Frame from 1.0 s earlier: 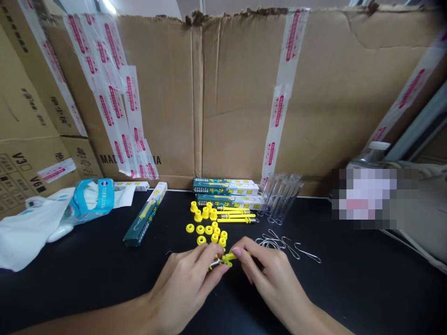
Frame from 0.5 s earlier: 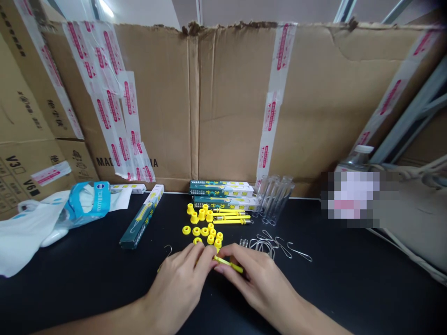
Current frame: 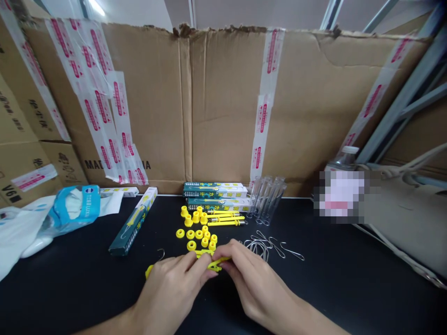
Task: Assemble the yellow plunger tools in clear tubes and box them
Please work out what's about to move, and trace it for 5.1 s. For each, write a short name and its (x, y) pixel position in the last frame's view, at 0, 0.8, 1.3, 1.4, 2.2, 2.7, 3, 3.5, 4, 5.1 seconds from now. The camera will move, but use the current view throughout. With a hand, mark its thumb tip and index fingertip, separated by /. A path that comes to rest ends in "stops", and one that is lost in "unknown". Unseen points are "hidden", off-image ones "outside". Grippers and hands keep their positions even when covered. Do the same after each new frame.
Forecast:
yellow plunger rod with spring and hook: (178, 268) (172, 275) (171, 274) stops
flat yellow slotted piece: (218, 263) (215, 267) (214, 269) (215, 269) (210, 264) (211, 264) (211, 264) (211, 265) (209, 262) (209, 262)
clear plastic tube: hidden hidden hidden hidden hidden hidden hidden hidden (277, 196) (247, 230)
small metal spring: (236, 245) (236, 245) (236, 245) (236, 245) (237, 249) (222, 254) (218, 267) hidden hidden hidden
left hand: (212, 269)/(210, 266) (198, 265)/(206, 284) (204, 272)/(207, 291) (204, 269)/(206, 288) (209, 265)/(207, 277) (209, 265)/(208, 278) (211, 266)/(210, 276) (213, 269)/(211, 270) (213, 270)/(210, 261) (211, 263)/(206, 273)
right hand: (227, 263)/(212, 261) (218, 271)/(217, 278) (220, 271)/(224, 289) (221, 273)/(234, 288) (238, 251)/(232, 252) (225, 254)/(221, 253) (217, 267)/(215, 256) (263, 213)/(277, 207) (273, 195)/(283, 183) (269, 213)/(268, 196)

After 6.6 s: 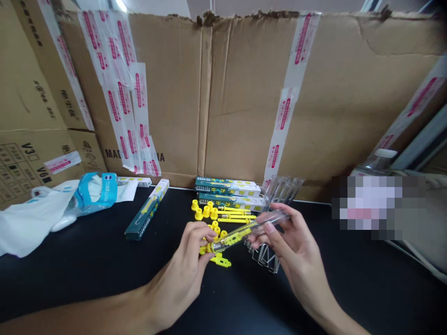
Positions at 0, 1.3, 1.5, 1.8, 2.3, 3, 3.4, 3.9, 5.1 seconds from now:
yellow plunger rod with spring and hook: (207, 248) (209, 240) (207, 243) (205, 239) (205, 243) (205, 246) (202, 254) (202, 261) (202, 260)
flat yellow slotted piece: (236, 236) (251, 224) (253, 240) (250, 241) (249, 237) (247, 245) (245, 253) (246, 255) (246, 257)
clear plastic tube: (251, 231) (244, 229) (233, 241) (230, 240) (226, 241) (223, 245) (219, 253) (219, 258) (217, 257)
flat yellow slotted piece: hidden (196, 278) (197, 281) (195, 277) (191, 289) stops
left hand: (204, 252)/(217, 240) (199, 258)/(204, 230) (199, 257)/(202, 226) (197, 249)/(196, 221) (193, 231)/(199, 226) (195, 219)/(206, 228) (197, 211)/(210, 224) (212, 239)/(223, 248) (227, 258)/(226, 255)
right hand: (268, 223)/(272, 207) (261, 223)/(266, 213) (241, 242)/(252, 237) (240, 242)/(251, 238) (238, 242)/(239, 235) (236, 251)/(231, 241) (234, 258)/(229, 248) (230, 265)/(239, 254) (230, 265)/(239, 254)

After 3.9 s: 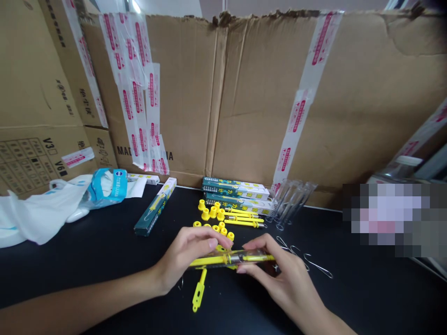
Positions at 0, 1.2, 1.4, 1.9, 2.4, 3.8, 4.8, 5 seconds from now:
yellow plunger rod with spring and hook: (210, 261) (209, 260) (206, 259) (201, 252) (202, 256) (196, 239) (198, 245) (197, 245)
flat yellow slotted piece: (255, 258) (255, 260) (253, 256) (246, 256) (246, 261) (234, 228) (238, 244) (236, 245)
clear plastic tube: (227, 259) (224, 258) (222, 256) (220, 253) (220, 258) (208, 235) (212, 245) (211, 244)
yellow flanged tube cap: hidden hidden hidden hidden hidden (226, 208) (264, 247) (260, 242)
left hand: (221, 239)/(231, 249) (235, 260)/(233, 256) (229, 259)/(232, 252) (219, 246)/(222, 250) (225, 257)/(221, 256) (216, 231)/(213, 237) (217, 244)/(215, 244) (218, 243)/(215, 244)
right hand: (238, 266)/(247, 256) (237, 267)/(247, 256) (235, 264)/(243, 251) (240, 262)/(238, 253) (234, 265)/(237, 259) (224, 204)/(225, 204) (248, 250)/(262, 247) (251, 248)/(255, 237)

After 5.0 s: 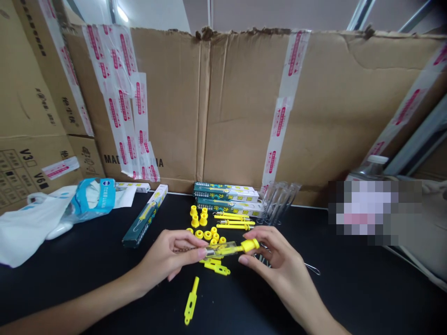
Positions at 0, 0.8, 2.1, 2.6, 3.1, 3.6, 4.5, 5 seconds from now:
yellow plunger rod with spring and hook: (189, 254) (188, 252) (188, 257) (189, 255) (189, 255) (189, 261) (187, 248) (185, 242)
flat yellow slotted piece: (228, 250) (226, 250) (226, 259) (225, 253) (225, 253) (225, 262) (219, 238) (211, 227)
clear plastic tube: (203, 252) (202, 251) (202, 258) (203, 255) (203, 254) (204, 262) (200, 245) (194, 236)
yellow flanged tube cap: (250, 246) (244, 248) (234, 258) (233, 251) (233, 252) (234, 263) (226, 235) (218, 224)
left hand: (209, 251)/(207, 251) (208, 250)/(207, 252) (211, 260)/(208, 258) (209, 253)/(208, 255) (209, 254)/(208, 254) (209, 266)/(207, 262) (203, 241)/(201, 246) (198, 229)/(201, 233)
right hand: (242, 253)/(245, 241) (249, 239)/(241, 241) (234, 264)/(246, 269) (236, 263)/(236, 252) (236, 259)/(233, 247) (235, 267)/(239, 271) (239, 258)/(236, 250) (232, 274)/(220, 261)

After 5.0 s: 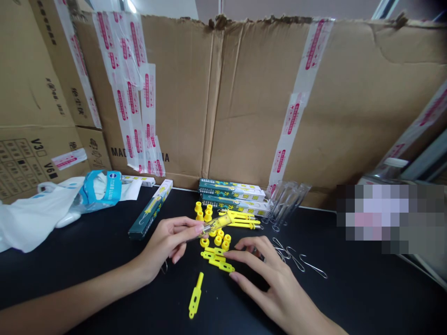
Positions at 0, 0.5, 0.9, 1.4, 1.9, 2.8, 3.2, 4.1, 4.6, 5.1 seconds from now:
yellow plunger rod with spring and hook: (190, 237) (191, 239) (186, 231) (186, 234) (189, 242) (193, 249) (194, 249) (194, 249) (193, 251) (192, 257)
flat yellow slotted piece: (217, 223) (221, 226) (216, 210) (216, 215) (223, 230) (230, 243) (231, 244) (230, 243) (231, 250) (229, 257)
clear plastic tube: (200, 232) (202, 234) (196, 224) (197, 226) (202, 237) (208, 246) (209, 247) (209, 247) (209, 252) (207, 257)
yellow flanged tube cap: (224, 221) (228, 224) (221, 208) (221, 211) (232, 227) (239, 242) (241, 243) (241, 242) (240, 249) (238, 256)
small yellow knob nut: (226, 246) (226, 246) (226, 246) (226, 246) (226, 246) (253, 241) (251, 242) (256, 240) (253, 250) (252, 257)
left hand: (204, 225)/(206, 229) (207, 229)/(208, 232) (196, 218)/(200, 221) (199, 220)/(203, 224) (205, 231)/(206, 237) (212, 245)/(211, 248) (212, 244)/(211, 248) (212, 244)/(211, 247) (214, 252)/(213, 250) (213, 258)/(211, 258)
right hand: (237, 271)/(225, 257) (253, 258)/(235, 255) (242, 266)/(245, 263) (249, 257)/(278, 291) (237, 253)/(228, 245) (257, 243)/(250, 236) (255, 244)/(248, 238) (251, 246)/(248, 236) (246, 253)/(240, 242) (242, 259)/(236, 250)

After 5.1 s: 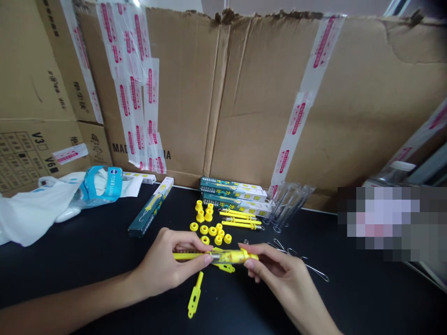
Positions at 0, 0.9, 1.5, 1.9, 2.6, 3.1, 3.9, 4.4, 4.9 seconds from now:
flat yellow slotted piece: (230, 257) (234, 252) (231, 248) (231, 250) (227, 260) (231, 256) (231, 264) (232, 255) (231, 250)
clear plastic tube: (207, 257) (211, 252) (208, 248) (208, 250) (207, 258) (208, 256) (206, 262) (209, 254) (209, 251)
yellow flanged tube cap: (239, 256) (246, 253) (242, 247) (241, 250) (237, 260) (239, 257) (241, 264) (241, 254) (241, 249)
small yellow knob nut: (253, 258) (260, 249) (265, 253) (269, 256) (262, 267) (267, 265) (266, 263) (265, 261) (263, 260)
left hand: (213, 258)/(211, 257) (210, 248)/(206, 255) (209, 243)/(205, 250) (208, 245)/(205, 253) (210, 254)/(207, 262) (207, 249)/(203, 257) (207, 262)/(209, 266) (212, 250)/(207, 260) (212, 246)/(205, 255)
right hand: (243, 259)/(237, 250) (256, 242)/(242, 235) (260, 241)/(244, 233) (246, 254)/(241, 245) (239, 258)/(242, 273) (245, 261)/(245, 264) (242, 254)/(252, 276) (244, 255)/(246, 256) (244, 254)/(242, 252)

